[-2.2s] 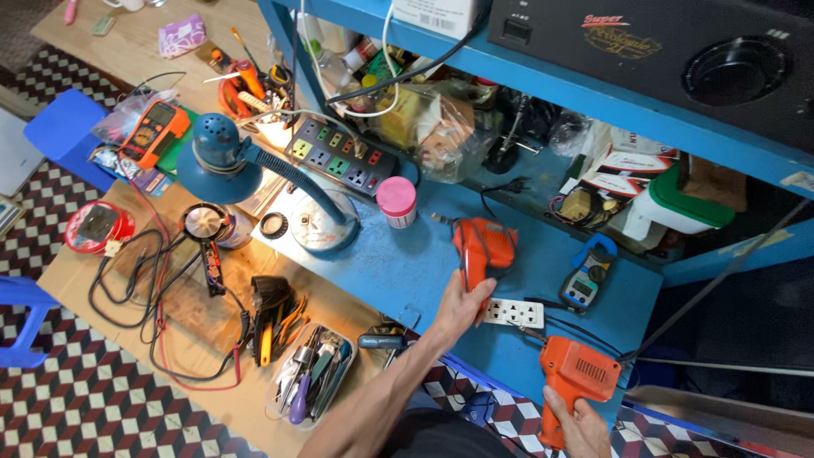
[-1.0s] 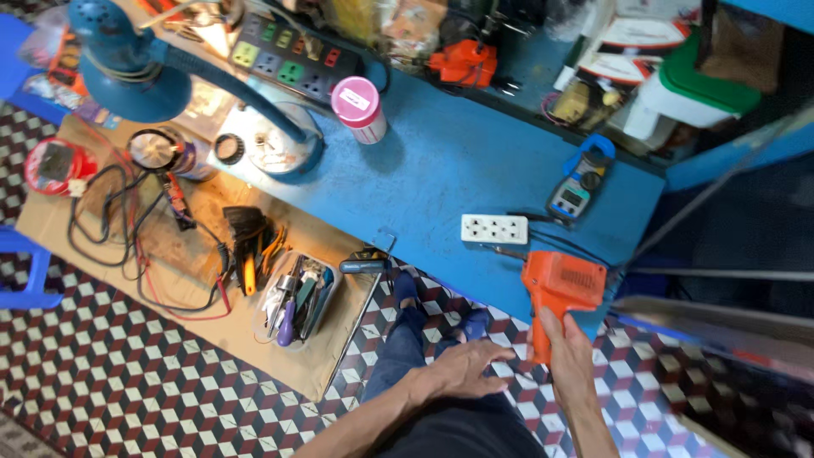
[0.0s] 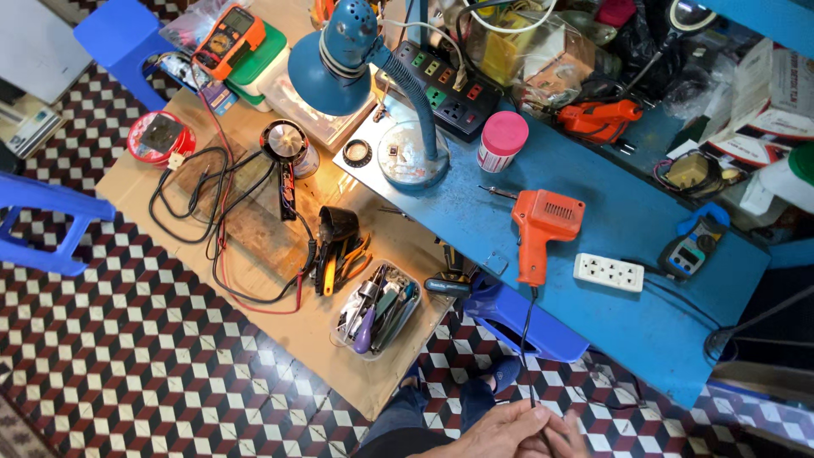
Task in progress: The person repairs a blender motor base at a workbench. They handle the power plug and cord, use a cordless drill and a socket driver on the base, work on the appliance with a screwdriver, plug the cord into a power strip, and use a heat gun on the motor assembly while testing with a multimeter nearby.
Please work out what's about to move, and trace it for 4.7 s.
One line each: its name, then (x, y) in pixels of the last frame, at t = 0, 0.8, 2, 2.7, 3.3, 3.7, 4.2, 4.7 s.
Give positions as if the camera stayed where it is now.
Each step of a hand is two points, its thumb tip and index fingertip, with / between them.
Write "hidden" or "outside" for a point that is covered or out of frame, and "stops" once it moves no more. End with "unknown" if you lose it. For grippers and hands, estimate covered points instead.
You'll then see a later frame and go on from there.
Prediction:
black power plug with cord: hidden (554, 426) hidden (570, 375) (660, 304) (638, 277) (630, 280) (631, 278)
left hand: (535, 410)/(552, 431) (526, 431)/(515, 419) (421, 357)/(419, 376) (549, 368)/(555, 361) (585, 299)/(577, 270) (585, 285)/(584, 257) (584, 285)/(583, 259) (553, 332)/(554, 301)
right hand: (570, 388)/(543, 385) (591, 424)/(585, 415) outside (560, 381)/(594, 319) (650, 311)/(661, 300) (643, 289)/(643, 276) (638, 292)/(637, 281) (590, 271)/(605, 251)

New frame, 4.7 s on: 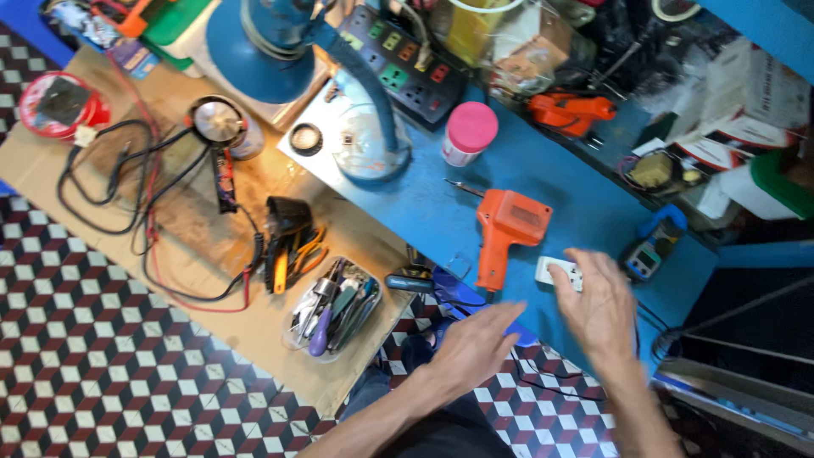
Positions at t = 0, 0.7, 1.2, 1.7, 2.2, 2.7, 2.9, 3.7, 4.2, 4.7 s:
orange soldering gun with vents: (510, 224) (527, 205) (518, 212) (503, 223) stops
white and red cardboard box lid: (757, 99) (757, 99) (757, 99) (757, 99) (757, 99) (774, 114) (750, 122) (553, 246) (277, 325) (252, 354)
small divided box with solder spool and tin: hidden hidden hidden hidden hidden hidden hidden (513, 250) (254, 349) (171, 368)
left hand: (512, 338)/(515, 306) (368, 382)/(365, 362) (371, 369)/(374, 356) outside unknown
right hand: (552, 275)/(567, 255) (513, 205)/(505, 211) (489, 221)/(493, 232) (465, 299)/(494, 281) (505, 332)/(533, 318) (716, 135)/outside (709, 115)/(808, 106) (528, 290)/(599, 249) (268, 349)/(306, 278) (289, 356)/(286, 315)

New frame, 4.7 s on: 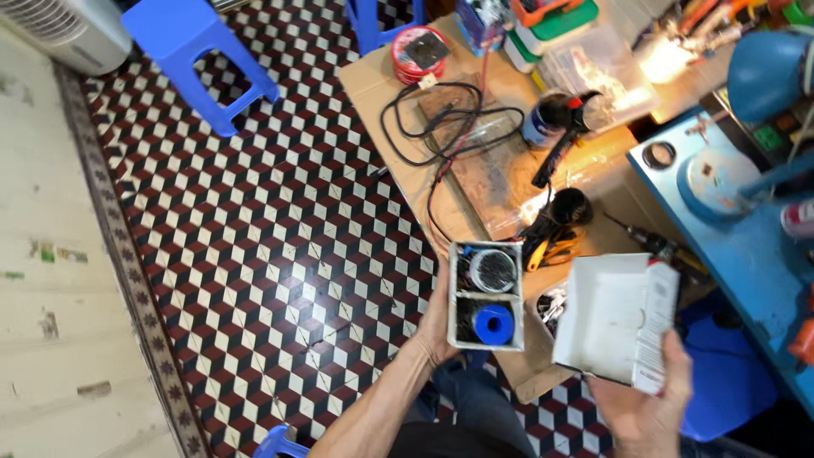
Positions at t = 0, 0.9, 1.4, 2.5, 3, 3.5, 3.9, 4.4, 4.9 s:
white and red cardboard box lid: (617, 319) (573, 184) outside outside outside outside hidden hidden hidden
small divided box with solder spool and tin: (486, 296) (459, 162) (504, 86) (493, 124) (481, 126) (481, 124) (484, 134) (477, 144) (497, 93)
left hand: (441, 257)/(496, 267) (437, 124)/(463, 142) (501, 11)/(521, 24) (506, 60)/(489, 80) (487, 74)/(473, 88) (483, 83)/(463, 97) (488, 82)/(467, 97) (513, 77)/(505, 103) (477, 48)/(480, 74)
right hand: (668, 339)/(631, 301) (579, 279)/(549, 251) (509, 123)/(519, 119) (525, 133)/(549, 135) (517, 132)/(547, 130) (515, 124)/(535, 125) (525, 144)/(508, 134) (506, 126)/(488, 126) (555, 58)/(534, 76)

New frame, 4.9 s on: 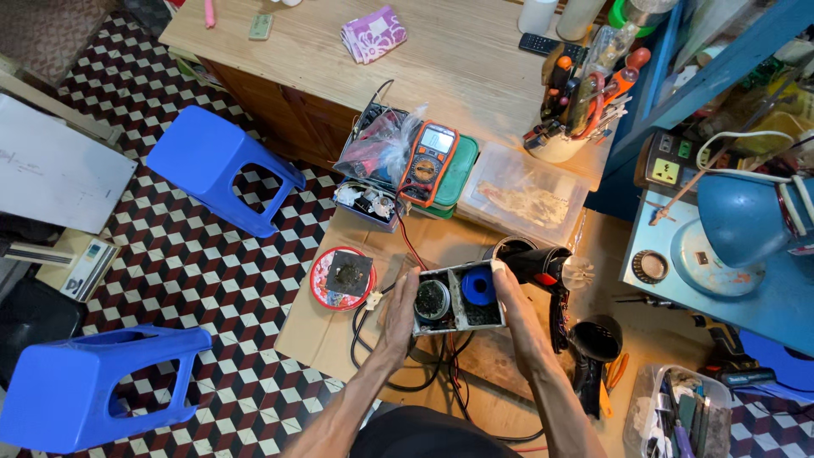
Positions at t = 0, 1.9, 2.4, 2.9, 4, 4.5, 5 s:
orange soldering gun with vents: outside outside outside outside hidden (740, 416) (540, 252)
small divided box with solder spool and tin: (457, 298) (508, 178) stops
left hand: (409, 275)/(416, 270) (490, 177)/(490, 160) (492, 165)/(487, 161) (482, 188)/(481, 197) (459, 371)/(453, 359) (434, 339)/(434, 332) (408, 354)/(408, 348)

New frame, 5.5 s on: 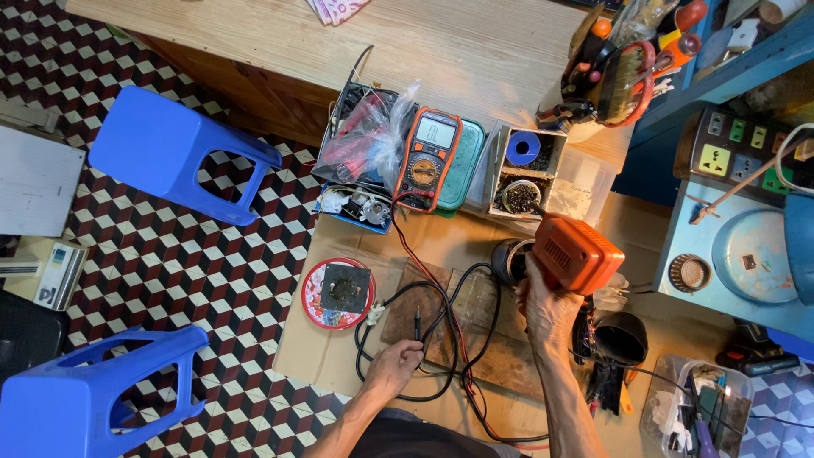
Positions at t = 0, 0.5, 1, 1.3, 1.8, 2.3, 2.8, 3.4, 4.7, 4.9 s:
left hand: (419, 354)/(418, 345) (419, 355)/(417, 345) (475, 262)/(469, 227) (508, 217)/(505, 173) (514, 220)/(507, 182) stops
right hand: (531, 259)/(540, 259) (530, 261)/(539, 263) (529, 262)/(536, 264) (526, 262)/(524, 271) (529, 261)/(528, 263) (531, 261)/(528, 265) (531, 262)/(529, 264) stops

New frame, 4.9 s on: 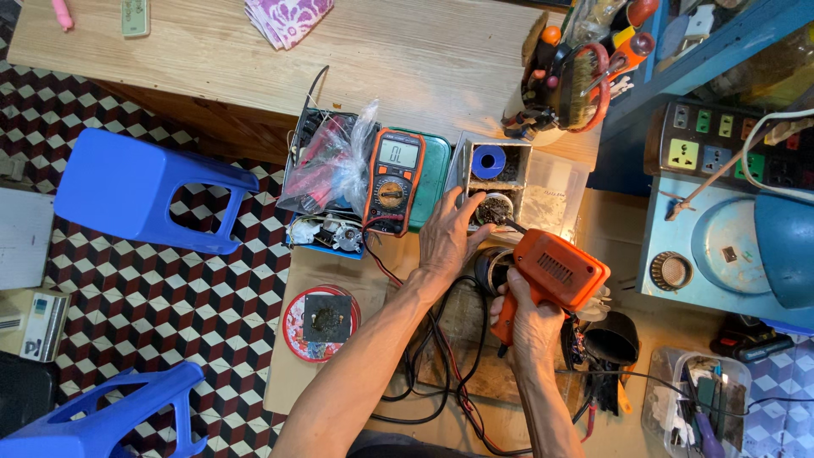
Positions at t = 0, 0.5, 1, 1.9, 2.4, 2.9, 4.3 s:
orange soldering gun with vents: (556, 271) (567, 280) (560, 331) outside outside outside (693, 387)
left hand: (492, 228)/(480, 192) (483, 237)/(461, 192) (442, 336)/(424, 298) (502, 372)/(501, 363) (556, 343)/(530, 324) (548, 347)/(541, 337) (542, 332)/(533, 328)
right hand: (512, 273)/(514, 272) (518, 283)/(515, 287) (522, 338)/(532, 324) outside outside outside (660, 414)/(652, 400)

